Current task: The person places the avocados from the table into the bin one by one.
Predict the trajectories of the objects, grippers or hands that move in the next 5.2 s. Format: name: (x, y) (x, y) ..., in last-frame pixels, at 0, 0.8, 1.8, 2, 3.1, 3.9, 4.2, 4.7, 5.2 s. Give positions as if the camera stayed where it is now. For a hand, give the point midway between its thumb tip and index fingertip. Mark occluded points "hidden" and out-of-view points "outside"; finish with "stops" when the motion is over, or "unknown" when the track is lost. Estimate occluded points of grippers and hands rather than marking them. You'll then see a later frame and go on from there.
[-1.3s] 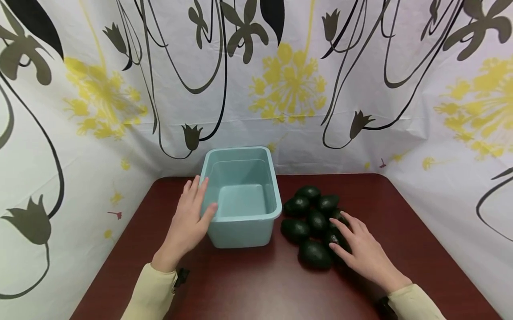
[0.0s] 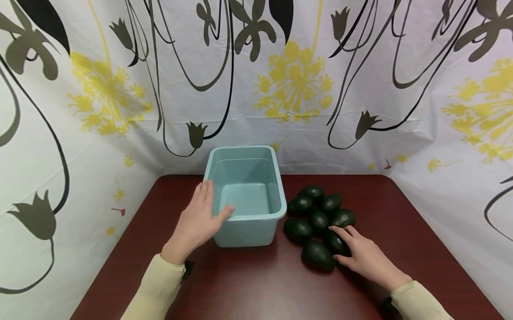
dark green avocado: (338, 244) (341, 236) (334, 201) (330, 195) (296, 176) (275, 184) (271, 187) (268, 193) (267, 196)
right hand: (336, 242) (338, 234) (333, 199) (329, 193) (296, 176) (274, 184) (270, 188) (267, 193) (265, 197)

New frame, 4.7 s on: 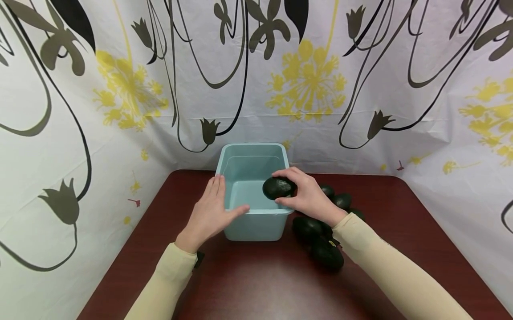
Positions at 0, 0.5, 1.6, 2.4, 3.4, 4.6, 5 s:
dark green avocado: (279, 188) (278, 192) (274, 203) stops
right hand: (278, 189) (276, 193) (279, 190) (296, 188) (327, 191) (335, 210) (326, 227)

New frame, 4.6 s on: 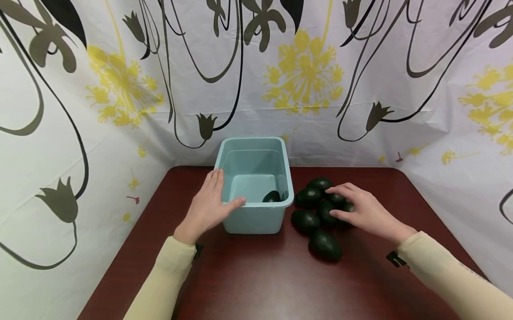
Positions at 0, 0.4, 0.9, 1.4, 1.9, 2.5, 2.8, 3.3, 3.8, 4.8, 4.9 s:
dark green avocado: (325, 246) (325, 246) (325, 246) (324, 245) (323, 244) (325, 244) (325, 244) (324, 244) (326, 244) (334, 235) (335, 234)
right hand: (332, 204) (324, 221) (321, 231) (321, 236) (322, 240) (326, 241) (328, 240) (326, 242) (327, 242) (334, 233) (335, 233)

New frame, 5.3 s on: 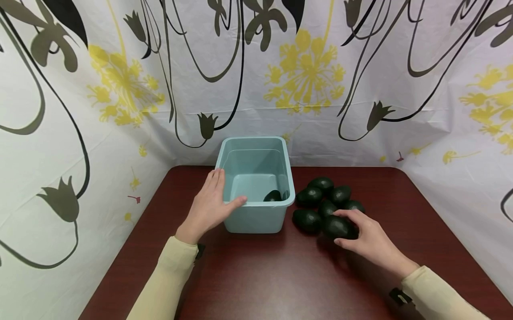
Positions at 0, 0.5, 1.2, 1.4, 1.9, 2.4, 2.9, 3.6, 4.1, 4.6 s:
dark green avocado: (339, 228) (341, 221) (341, 205) (340, 201) (335, 193) (327, 183) (315, 174) (292, 165) (279, 163) (274, 165)
right hand: (338, 227) (340, 218) (341, 203) (341, 201) (336, 193) (328, 182) (317, 173) (295, 164) (281, 162) (274, 165)

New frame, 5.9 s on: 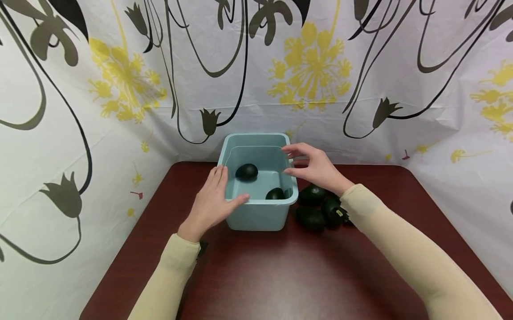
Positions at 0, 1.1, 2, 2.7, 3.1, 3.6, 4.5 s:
dark green pear-shaped avocado: (351, 216) (351, 216) (351, 216) (361, 210) (363, 207) (357, 191) (341, 172)
right hand: (290, 161) (345, 182) (359, 203) (361, 209) (363, 206) (358, 190) (344, 171)

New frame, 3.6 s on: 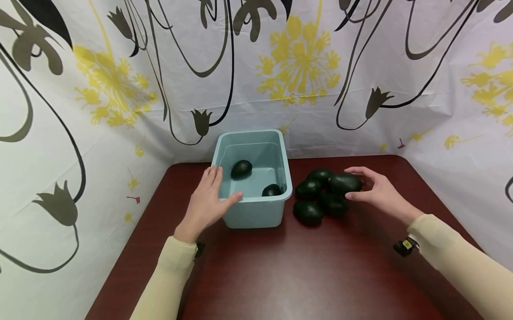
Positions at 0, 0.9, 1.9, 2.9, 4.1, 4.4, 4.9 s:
dark green pear-shaped avocado: (345, 184) (328, 165) (310, 153) (289, 155) (278, 160) (274, 162) (247, 183)
right hand: (351, 183) (335, 164) (317, 152) (296, 154) (283, 159) stops

